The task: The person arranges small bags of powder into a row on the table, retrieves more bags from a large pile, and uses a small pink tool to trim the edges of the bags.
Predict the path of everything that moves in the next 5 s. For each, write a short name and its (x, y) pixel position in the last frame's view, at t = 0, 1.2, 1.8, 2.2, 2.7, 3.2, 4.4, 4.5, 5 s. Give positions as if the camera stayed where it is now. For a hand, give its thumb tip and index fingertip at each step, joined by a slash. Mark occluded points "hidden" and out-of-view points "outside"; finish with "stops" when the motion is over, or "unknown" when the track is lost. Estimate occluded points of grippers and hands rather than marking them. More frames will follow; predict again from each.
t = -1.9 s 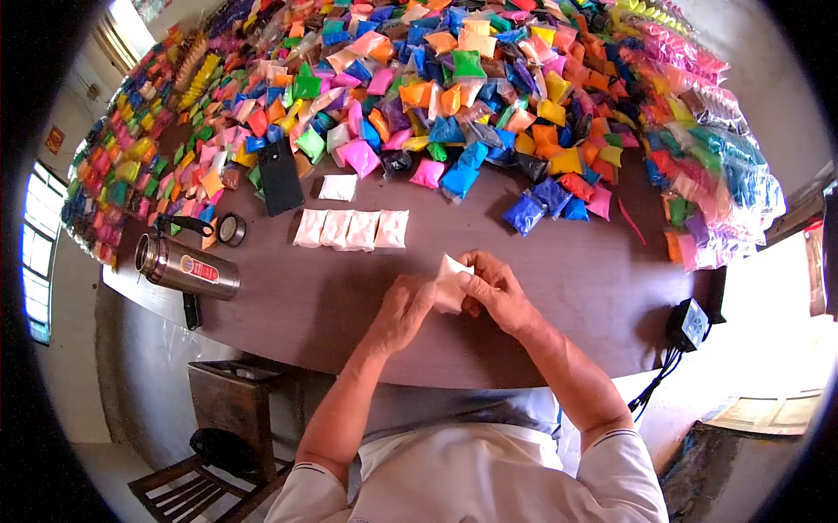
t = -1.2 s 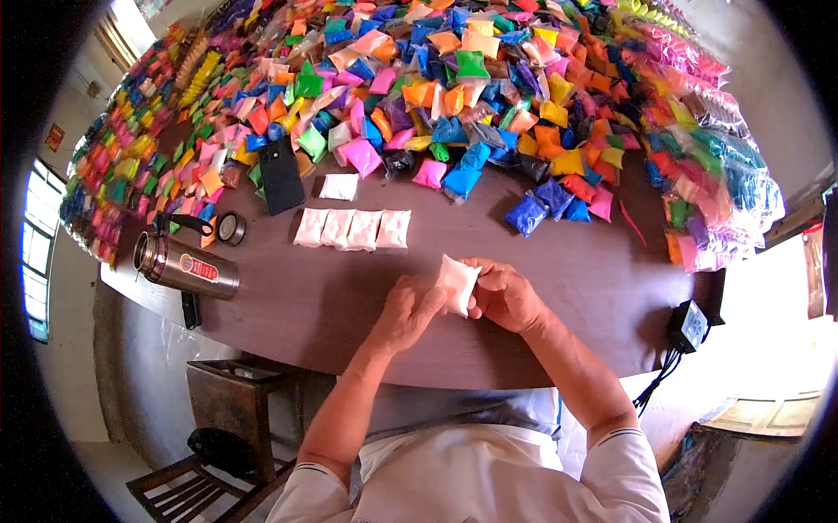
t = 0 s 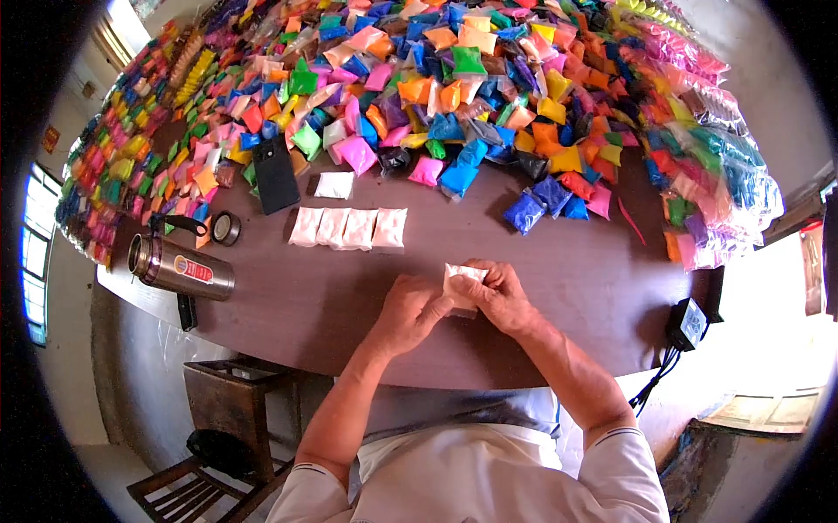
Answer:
pale peach powder bag: (463, 286) (460, 279) (438, 228) (426, 230) stops
pale peach powder bag: hidden hidden hidden hidden hidden hidden hidden (469, 86) (509, 166)
left hand: (456, 300)/(448, 296) (452, 291)/(447, 296) (447, 297)/(432, 307) (451, 302)/(433, 309) stops
right hand: (456, 280)/(448, 285) (457, 280)/(451, 274) (434, 221)/(442, 209) (428, 239)/(439, 211) (435, 222)/(439, 205) (494, 157)/(497, 140) (473, 90)/(480, 82) (462, 89)/(471, 80) (525, 162)/(514, 152)

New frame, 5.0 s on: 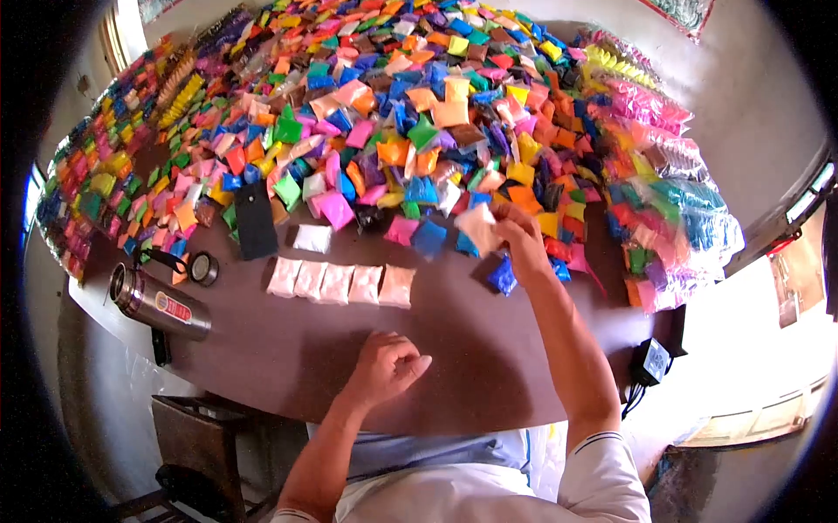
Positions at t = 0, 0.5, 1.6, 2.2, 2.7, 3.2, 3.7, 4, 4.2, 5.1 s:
pale peach powder bag: (479, 229) (411, 342) (431, 337) (432, 335) (431, 337) (432, 336) (429, 333) (431, 333) (433, 335) (444, 337)
left hand: (428, 359)/(411, 365) (430, 359)/(424, 343) (417, 350)/(413, 350) (427, 358)/(421, 349) (430, 356)/(424, 353) (429, 354)/(424, 354) (427, 350)/(416, 357) stops
right hand: (494, 226)/(484, 215) (430, 350)/(417, 338) (430, 352)/(421, 335) (436, 343)/(426, 333) (432, 334)/(422, 331) (433, 331)/(423, 335) (433, 332)/(428, 346) (431, 331)/(424, 341) (424, 340)/(419, 345) (448, 341)/(434, 336)

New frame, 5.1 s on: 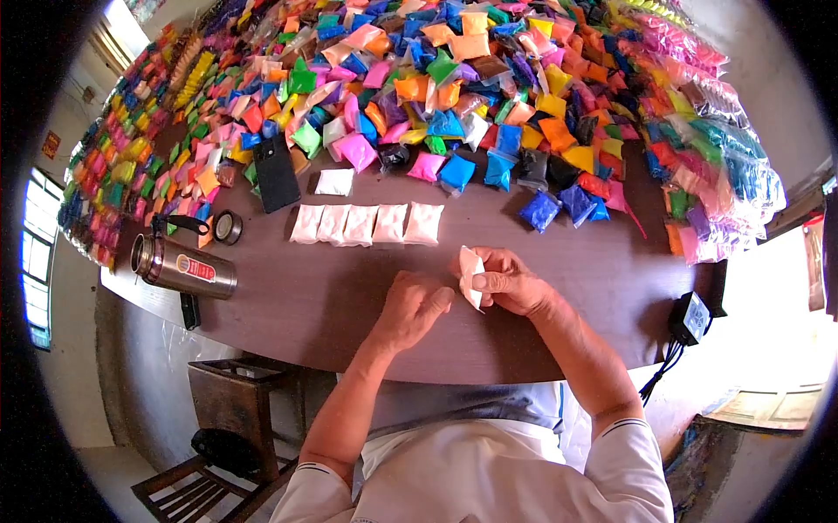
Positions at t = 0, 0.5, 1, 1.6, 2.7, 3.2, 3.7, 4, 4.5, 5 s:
pale peach powder bag: (470, 276) (460, 281) (460, 283) (460, 278) (460, 276) (464, 237) (455, 227) stops
right hand: (474, 280)/(460, 275) (447, 286)/(447, 283) (452, 277)/(447, 280) (452, 277)/(448, 284) (461, 273)/(459, 267) (464, 237)/(477, 216) (460, 229)/(463, 216) (435, 365)/(415, 386) outside outside

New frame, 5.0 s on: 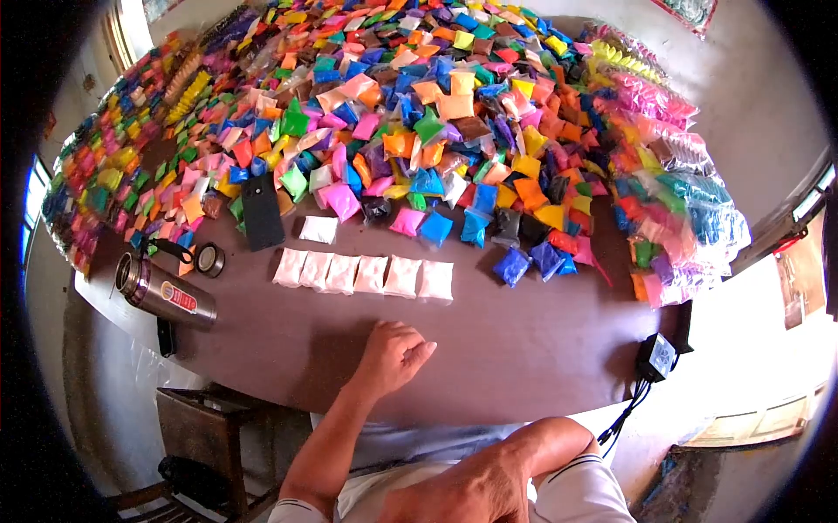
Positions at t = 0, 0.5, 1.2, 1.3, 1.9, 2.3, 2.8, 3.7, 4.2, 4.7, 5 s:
pale peach powder bag: hidden hidden (427, 149) (441, 161) (431, 322) (434, 323) stops
left hand: (435, 346)/(418, 351) (426, 339)/(412, 345) (431, 347)/(415, 353) (431, 347)/(415, 354) (428, 347)/(426, 338) (432, 345)/(431, 337) (429, 344)/(427, 341) stops
right hand: outside (385, 235)/(368, 214) (427, 162)/(433, 154) (445, 171)/(456, 172) (432, 330)/(423, 325) (427, 327)/(420, 325) (440, 309)/(435, 335) (445, 331)/(428, 332) (421, 342)/(420, 331) (434, 327)/(423, 330) (429, 326)/(420, 329)

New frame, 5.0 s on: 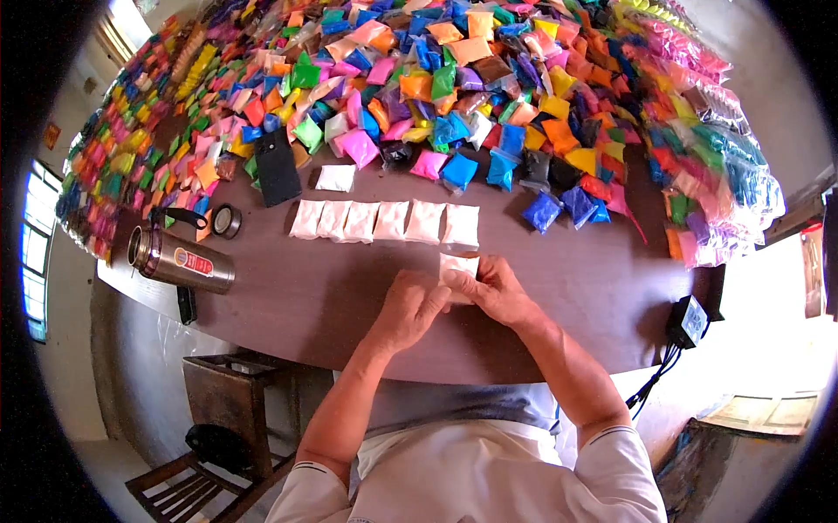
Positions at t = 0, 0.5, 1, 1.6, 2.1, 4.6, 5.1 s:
pale peach powder bag: (458, 276) (456, 272) (461, 273) (499, 227) stops
dark blue powder bag: (542, 212) (542, 212) (542, 212) (542, 212) (542, 211) (556, 182) (556, 182)
right hand: (452, 274)/(443, 278) (450, 283)/(443, 289) (457, 280)/(446, 275) (494, 233)/(513, 216) (533, 227)/(538, 216) outside outside

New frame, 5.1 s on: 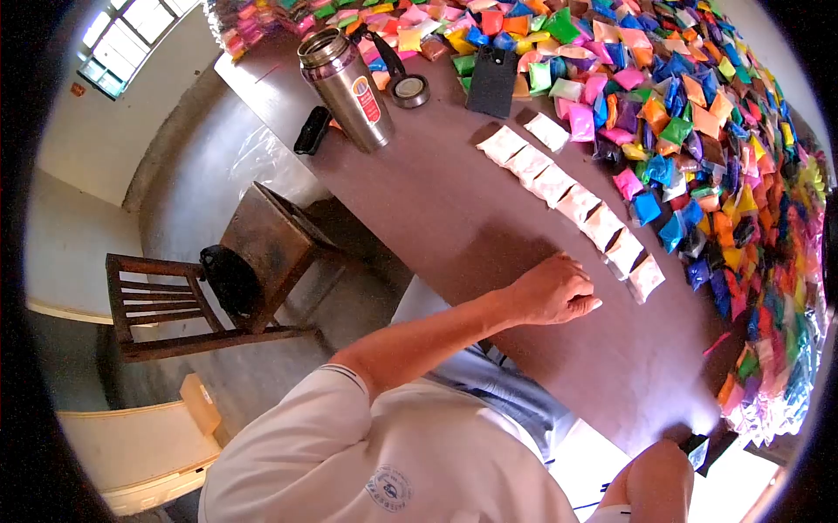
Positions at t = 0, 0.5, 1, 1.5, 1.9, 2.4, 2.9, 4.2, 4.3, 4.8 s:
pale peach powder bag: hidden hidden hidden (584, 50) (584, 50) (584, 50) (584, 50) (643, 109) (660, 179) (671, 327)
left hand: (595, 304)/(573, 302) (593, 304)/(573, 302) (598, 305)/(574, 302) (597, 307)/(573, 302) (595, 307)/(575, 300) (611, 337)/(588, 329) (616, 364)/(605, 352) (634, 344)/(614, 335) (633, 346)/(616, 338) (645, 343)/(615, 334)
right hand: outside outside (656, 284)/(669, 271) (652, 281)/(665, 265) (650, 271)/(658, 257) (672, 278)/(671, 267) (679, 278)/(668, 273) (650, 109)/(641, 113) (671, 179)/(658, 174) (676, 320)/(671, 315)

